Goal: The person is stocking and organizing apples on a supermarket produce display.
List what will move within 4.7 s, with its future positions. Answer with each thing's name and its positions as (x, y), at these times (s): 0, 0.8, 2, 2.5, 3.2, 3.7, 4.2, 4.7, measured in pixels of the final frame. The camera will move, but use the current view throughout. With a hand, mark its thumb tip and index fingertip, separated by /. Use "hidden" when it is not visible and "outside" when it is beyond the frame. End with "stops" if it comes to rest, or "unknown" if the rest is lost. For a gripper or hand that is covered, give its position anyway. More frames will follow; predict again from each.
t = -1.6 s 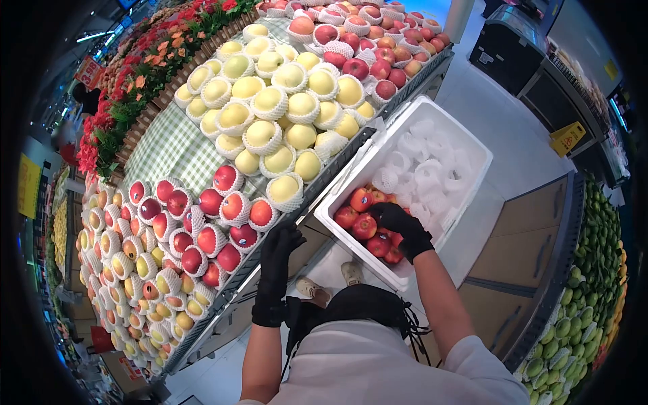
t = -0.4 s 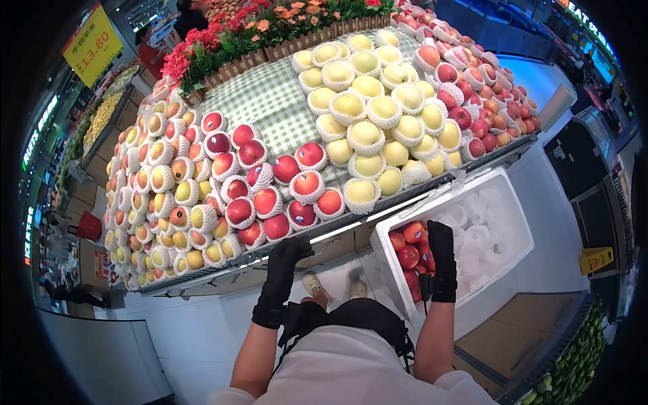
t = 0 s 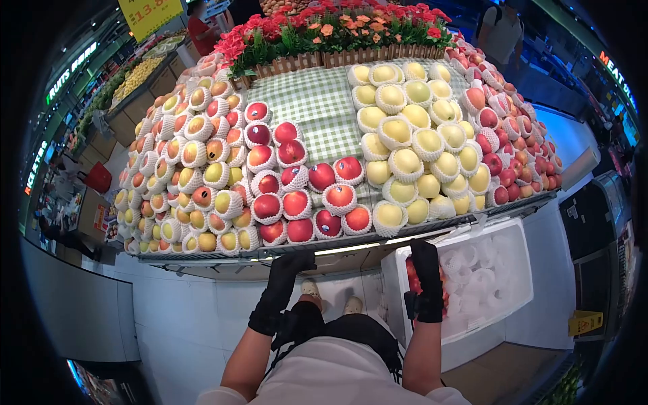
red apple with blue sticker: (257, 111) (257, 111) (257, 111) (257, 111) (252, 112) (262, 98) (242, 154) (245, 177)
white foam net sleeve: (257, 113) (257, 113) (257, 113) (257, 113) (252, 113) (258, 100) (237, 155) (246, 175)
left hand: (304, 257)/(312, 254) (253, 219)/(262, 217) (213, 192)/(221, 189) (212, 191)/(218, 186) (210, 186)/(218, 185) (213, 184)/(220, 180) (219, 171)/(224, 160) (224, 184)/(232, 166)
right hand: (412, 243)/(412, 254) (357, 217)/(359, 214) (288, 158)/(297, 135) (259, 125)/(267, 101) (244, 123)/(254, 100) (252, 112)/(262, 83) (227, 174)/(241, 131) (237, 189)/(261, 159)

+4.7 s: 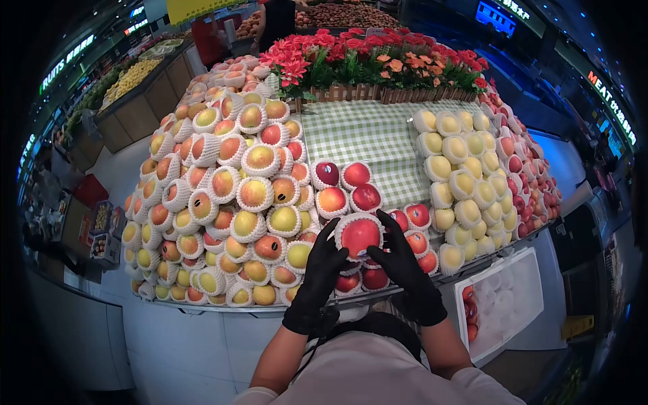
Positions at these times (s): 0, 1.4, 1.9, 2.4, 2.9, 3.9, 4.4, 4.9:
red apple with blue sticker: (359, 236) (357, 252) (351, 257) (354, 255) (357, 240) (360, 236) (342, 239) (337, 240)
white foam net sleeve: (359, 234) (356, 231) (352, 232) (353, 232) (357, 236) (375, 242) (372, 239) (379, 239)
left hand: (347, 249)/(340, 222) (338, 241)/(346, 231) (331, 237)/(346, 236) (339, 237)/(348, 231) (359, 244)/(353, 221) (361, 243)/(358, 229) (331, 233)/(344, 225) (358, 248)/(347, 232)
right hand: (363, 254)/(377, 217) (371, 228)/(369, 226) (365, 234)/(367, 235) (364, 229)/(365, 222) (381, 236)/(372, 229) (387, 230)/(386, 228) (379, 234)/(375, 232) (389, 233)/(384, 234)

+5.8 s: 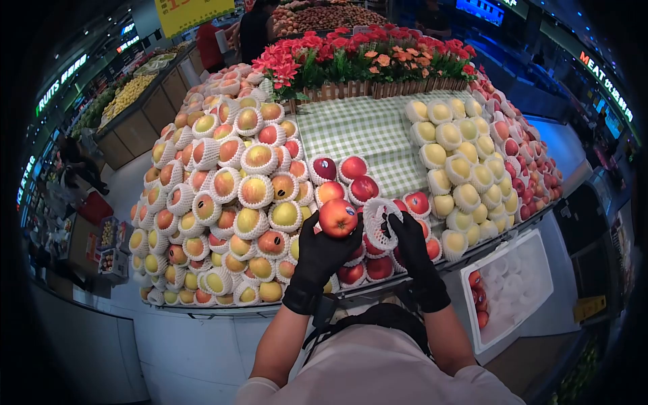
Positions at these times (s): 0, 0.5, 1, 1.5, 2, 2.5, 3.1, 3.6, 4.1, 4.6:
red apple with blue sticker: (337, 218) (341, 221) (341, 224) (346, 227) (349, 226) (383, 224) (442, 242) (475, 266) (497, 280) (512, 286)
white foam net sleeve: (382, 223) (384, 223) (387, 223) (392, 221) (392, 227) (422, 233) (458, 251) (494, 280) (489, 298) (494, 273)
left hand: (361, 234)/(357, 218) (366, 242)/(354, 221) (353, 237)/(349, 219) (361, 251)/(345, 208) (359, 243)/(348, 212) (379, 222)/(385, 217) (447, 245)/(444, 235) (472, 252)/(476, 258) (498, 268)/(496, 272) (515, 280)/(509, 280)
right hand: (392, 215)/(385, 215) (393, 216)/(387, 216) (395, 215)/(389, 216) (398, 223)/(393, 218) (399, 222)/(403, 219) (438, 235)/(445, 233) (488, 256)/(484, 255) (517, 287)/(516, 283) (513, 306)/(511, 302) (520, 302)/(519, 293)

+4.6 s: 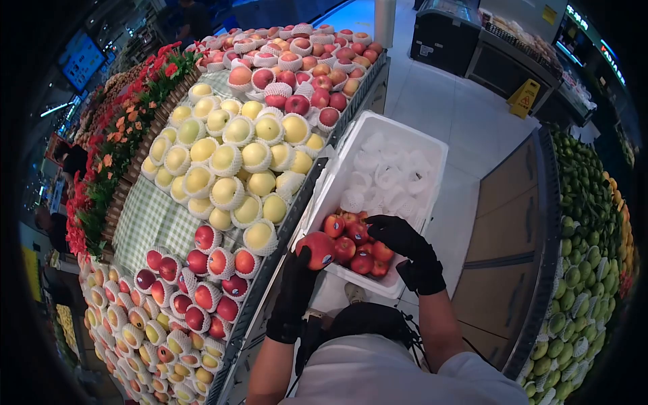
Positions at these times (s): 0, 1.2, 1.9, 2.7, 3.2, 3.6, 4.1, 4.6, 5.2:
red apple with blue sticker: (316, 250) (383, 227) (381, 218) (382, 219) (383, 218) hidden hidden hidden hidden
left hand: (303, 249)/(317, 239) (288, 267)/(292, 255) (266, 279)/(272, 270) (263, 277)/(270, 269) (267, 273)/(274, 266) (272, 271)/(278, 264) (268, 277)/(275, 270) (246, 297)/(254, 289) (219, 318)/(234, 317)
right hand: (372, 234)/(367, 221) (379, 242)/(389, 215) (379, 220)/(382, 216) (383, 221)/(384, 220) (383, 209)/(384, 211) (388, 198)/(387, 202) (383, 207)/(380, 204) (349, 215)/(355, 221) (326, 238)/(329, 238)

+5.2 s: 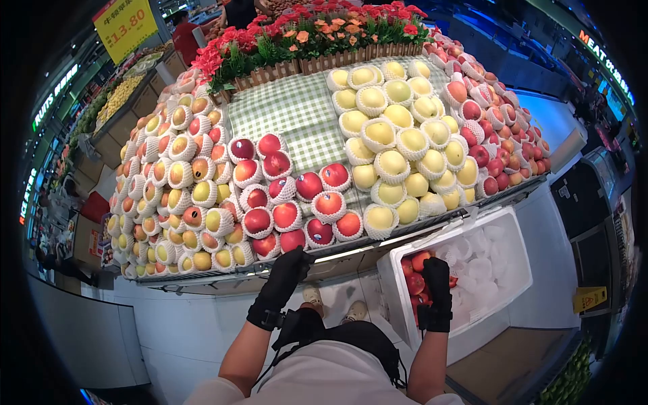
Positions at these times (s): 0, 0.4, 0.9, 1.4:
left hand: (298, 248)/(309, 259) (279, 232)/(289, 235) (249, 228)/(254, 222) (229, 221)/(236, 217)
right hand: (423, 269)/(424, 270) (407, 256)/(406, 259) (367, 230)/(363, 225) (328, 219)/(324, 214)

